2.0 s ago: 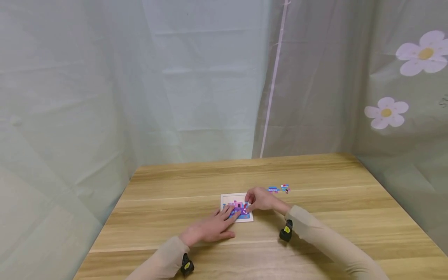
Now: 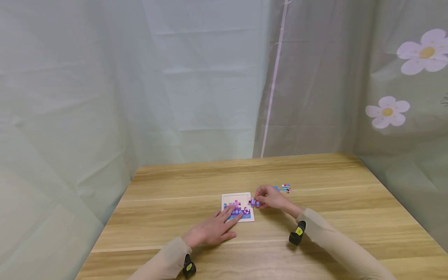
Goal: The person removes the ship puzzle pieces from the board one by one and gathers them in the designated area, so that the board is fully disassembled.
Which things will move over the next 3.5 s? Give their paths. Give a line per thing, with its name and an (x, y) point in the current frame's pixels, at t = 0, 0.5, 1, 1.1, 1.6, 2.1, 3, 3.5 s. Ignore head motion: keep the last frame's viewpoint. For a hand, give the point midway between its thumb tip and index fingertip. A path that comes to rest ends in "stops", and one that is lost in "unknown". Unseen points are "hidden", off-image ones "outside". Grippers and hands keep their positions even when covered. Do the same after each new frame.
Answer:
pink and blue ship-stern puzzle piece: (255, 203) (263, 203) (265, 203) (265, 203) (265, 203) (265, 203) (263, 204) hidden
right hand: (249, 199) (256, 199) (259, 200) (259, 201) (259, 202) (259, 202) (249, 197) (240, 200)

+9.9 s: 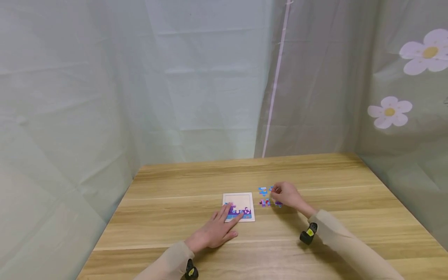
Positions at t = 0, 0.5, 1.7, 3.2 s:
right hand: (264, 196) (253, 198) (237, 206) (226, 207)

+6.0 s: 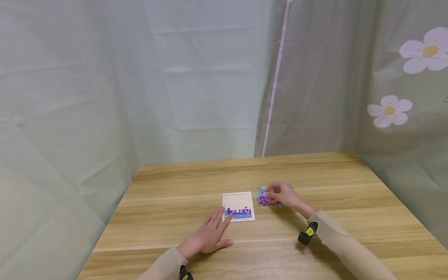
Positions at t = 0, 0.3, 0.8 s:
purple ship-bow puzzle piece: (265, 197) (270, 196) (276, 197)
right hand: (258, 194) (264, 193) (270, 193)

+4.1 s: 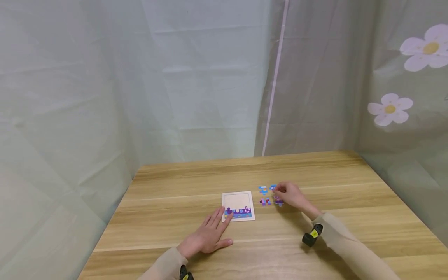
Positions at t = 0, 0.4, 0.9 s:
right hand: (267, 193) (257, 198) (246, 206)

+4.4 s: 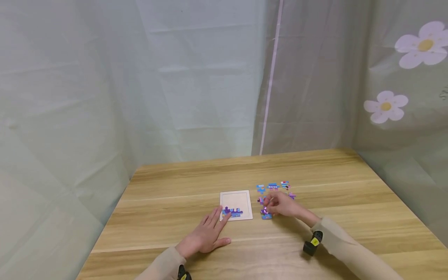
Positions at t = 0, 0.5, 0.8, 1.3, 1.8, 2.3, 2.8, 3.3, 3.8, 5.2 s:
right hand: (259, 209) (260, 211) (260, 211) (257, 206) (253, 204) (247, 203) (241, 208) (234, 213) stops

